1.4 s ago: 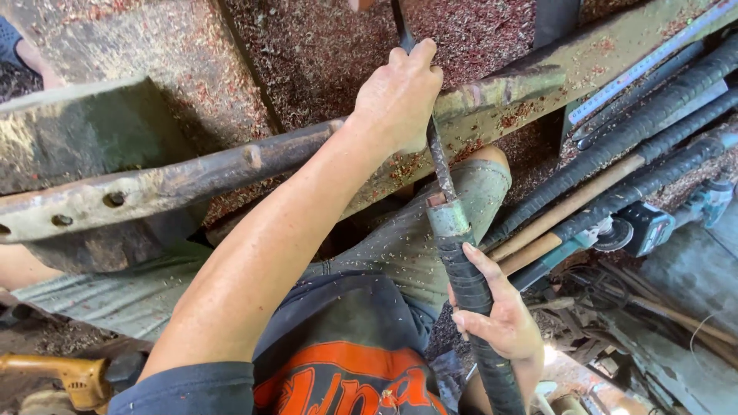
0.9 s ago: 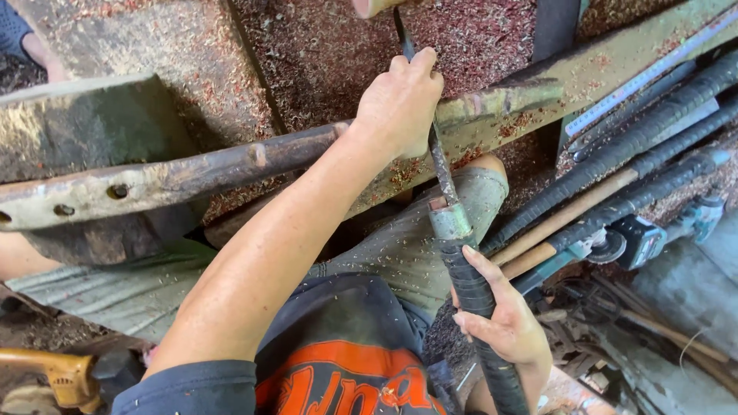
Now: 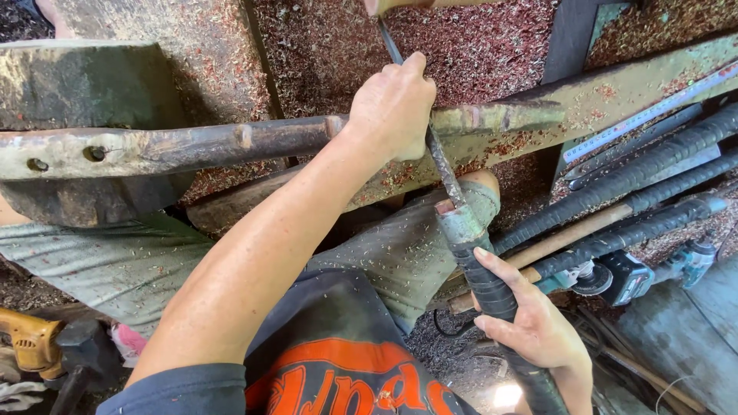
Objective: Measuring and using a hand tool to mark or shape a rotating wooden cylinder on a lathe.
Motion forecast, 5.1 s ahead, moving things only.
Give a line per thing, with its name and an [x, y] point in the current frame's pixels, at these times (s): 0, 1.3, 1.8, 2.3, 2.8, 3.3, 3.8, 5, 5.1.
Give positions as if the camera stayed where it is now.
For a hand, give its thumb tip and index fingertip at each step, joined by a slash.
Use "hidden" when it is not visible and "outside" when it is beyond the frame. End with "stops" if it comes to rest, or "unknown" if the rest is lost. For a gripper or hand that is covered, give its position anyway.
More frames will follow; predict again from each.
long turning chisel with black-wrapped handle: [462, 228] [416, 257] [433, 253] [433, 222] [435, 216] [448, 213] [466, 211] [438, 212] [445, 212]
left hand: [399, 133]/[401, 103] [391, 105]/[416, 61] outside [418, 134]/[448, 87] [416, 130]/[425, 100] [417, 125]/[422, 105] [423, 124]/[424, 108] [414, 122]/[420, 103] [415, 123]/[422, 104]
right hand: [479, 327]/[480, 255] [403, 355]/[442, 281] [450, 347]/[461, 288] [427, 318]/[451, 256] [404, 320]/[450, 252] [432, 321]/[466, 247] [463, 319]/[488, 247] [416, 318]/[453, 252] [428, 318]/[461, 251]

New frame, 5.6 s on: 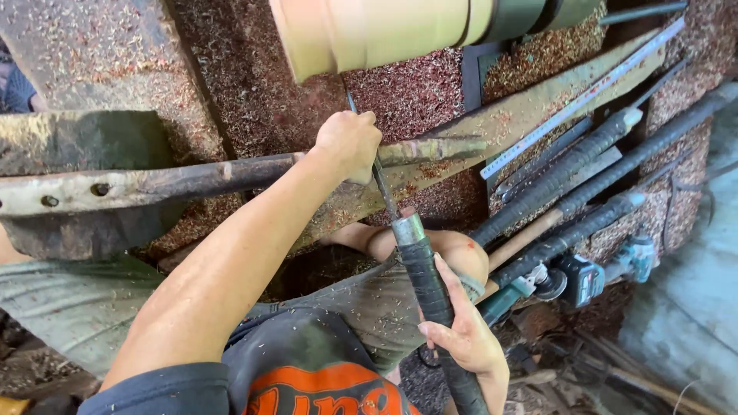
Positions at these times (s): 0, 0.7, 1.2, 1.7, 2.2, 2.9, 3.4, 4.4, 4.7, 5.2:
long turning chisel with black-wrapped handle: [409, 232] [399, 238] [389, 239] [400, 237] [390, 237] [379, 230] [396, 239] [406, 271] [372, 273] [354, 246]
left hand: [359, 167]/[359, 151] [361, 167]/[365, 148] [358, 168]/[364, 145] [361, 170]/[364, 146] [350, 168]/[354, 148] [348, 156]/[355, 139] [361, 170]/[365, 150] [348, 171]/[369, 132] [337, 166]/[370, 135] [337, 155]/[358, 127]
right hand: [421, 331]/[436, 260] [395, 339]/[423, 269] [379, 340]/[412, 272] [396, 338]/[422, 270] [399, 332]/[415, 263] [380, 331]/[401, 260] [394, 340]/[416, 272] [410, 379]/[433, 307] [357, 389]/[397, 315] [324, 356]/[373, 288]

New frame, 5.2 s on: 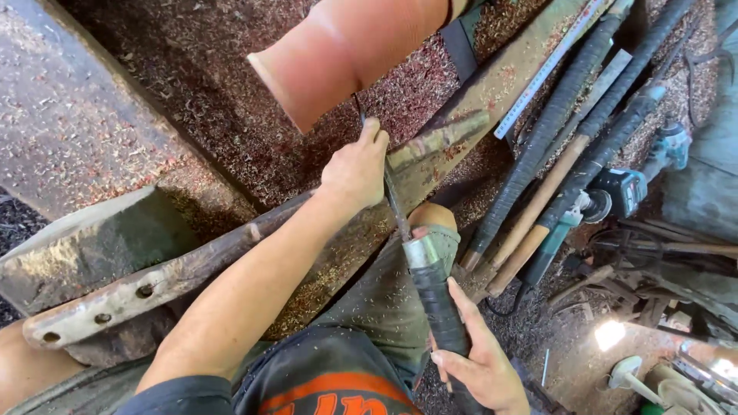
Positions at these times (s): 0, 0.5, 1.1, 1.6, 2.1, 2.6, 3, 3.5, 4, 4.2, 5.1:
long turning chisel with black-wrapped handle: [421, 254] [422, 251] [444, 243] [464, 229] [465, 232] [435, 246] [428, 248] [441, 245] [471, 227] [481, 220] [477, 208]
left hand: [370, 175]/[379, 141] [370, 177]/[380, 136] [379, 177]/[385, 137] [384, 176]/[384, 140] [384, 182]/[385, 143] [377, 177]/[388, 136] [373, 178]/[384, 134] [380, 179]/[389, 133] [390, 175]/[392, 136] [395, 177]/[396, 137] [401, 171]/[397, 136]
right hand: [436, 359]/[451, 283] [437, 354]/[451, 284] [474, 343]/[475, 270] [513, 321]/[500, 249] [515, 327]/[499, 250] [455, 350]/[464, 278] [445, 353]/[456, 281] [466, 346]/[473, 275] [521, 319]/[508, 247] [538, 305]/[520, 235] [548, 287]/[514, 229]

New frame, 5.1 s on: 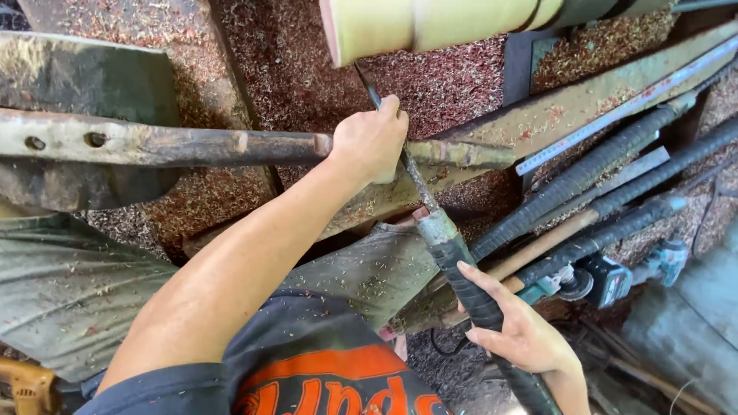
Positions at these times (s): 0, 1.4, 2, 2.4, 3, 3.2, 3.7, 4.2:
long turning chisel with black-wrapped handle: [437, 228] [385, 241] [415, 234] [443, 220] [425, 222] [418, 226] [391, 228] [353, 279]
left hand: [381, 159]/[393, 123] [370, 162]/[394, 122] [376, 160]/[390, 127] [384, 163]/[392, 123] [385, 152]/[397, 118] [388, 151]/[403, 119] [382, 149]/[403, 117] [347, 30]/outside
right hand: [471, 338]/[464, 266] [368, 351]/[390, 290] [430, 346]/[435, 281] [479, 323]/[469, 262] [442, 331]/[443, 270] [424, 335]/[431, 276] [374, 337]/[393, 279] [331, 394]/[375, 318]

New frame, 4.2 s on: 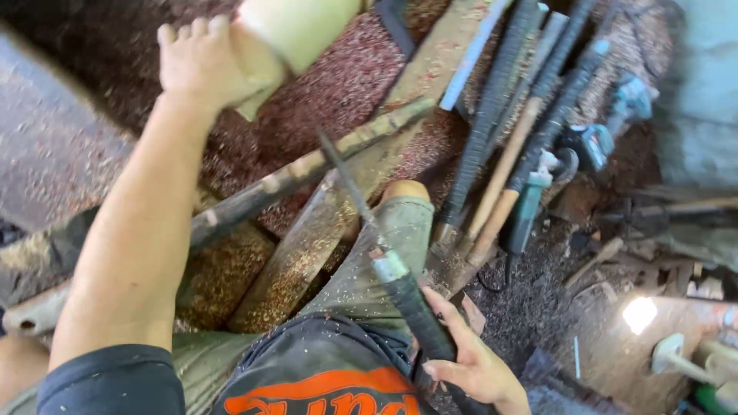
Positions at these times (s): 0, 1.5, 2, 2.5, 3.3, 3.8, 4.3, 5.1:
long turning chisel with black-wrapped handle: [390, 267] [433, 203] [411, 190] [403, 194] [402, 195] [413, 184] [395, 196] [455, 145]
left hand: [266, 83]/[218, 16] [305, 165]/[284, 121] [331, 146]/[321, 104] [330, 138]/[317, 92] [331, 140]/[317, 90] [335, 138]/[317, 86] [333, 137]/[323, 90] [356, 106]/[349, 73]
right hand: [427, 367]/[427, 288] [489, 289]/[473, 222] [481, 273]/[455, 203] [467, 284]/[449, 214] [462, 286]/[445, 214] [482, 265]/[459, 198] [447, 288]/[436, 218] [565, 223]/[517, 156]

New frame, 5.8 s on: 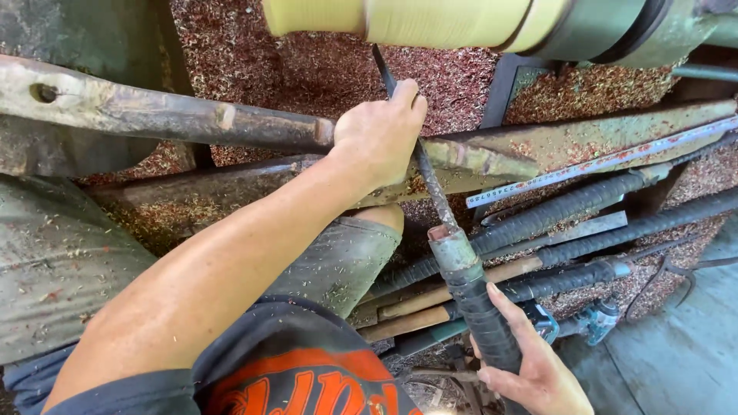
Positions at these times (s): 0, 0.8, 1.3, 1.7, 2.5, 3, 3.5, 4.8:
long turning chisel with black-wrapped handle: [454, 252] [431, 262] [391, 262] [394, 265] [441, 264] [429, 267] [395, 269] [368, 267]
left hand: [391, 158]/[409, 106] [401, 150]/[425, 108] [396, 152]/[428, 121] [392, 154]/[421, 122] [392, 158]/[415, 120] [393, 167]/[419, 127] [386, 168]/[425, 131] [383, 165]/[418, 140]
right hand: [482, 380]/[492, 295] [431, 397]/[450, 315] [350, 393]/[387, 322] [361, 396]/[393, 324] [457, 391]/[461, 314] [428, 396]/[438, 326] [358, 400]/[386, 332] [307, 390]/[345, 327]

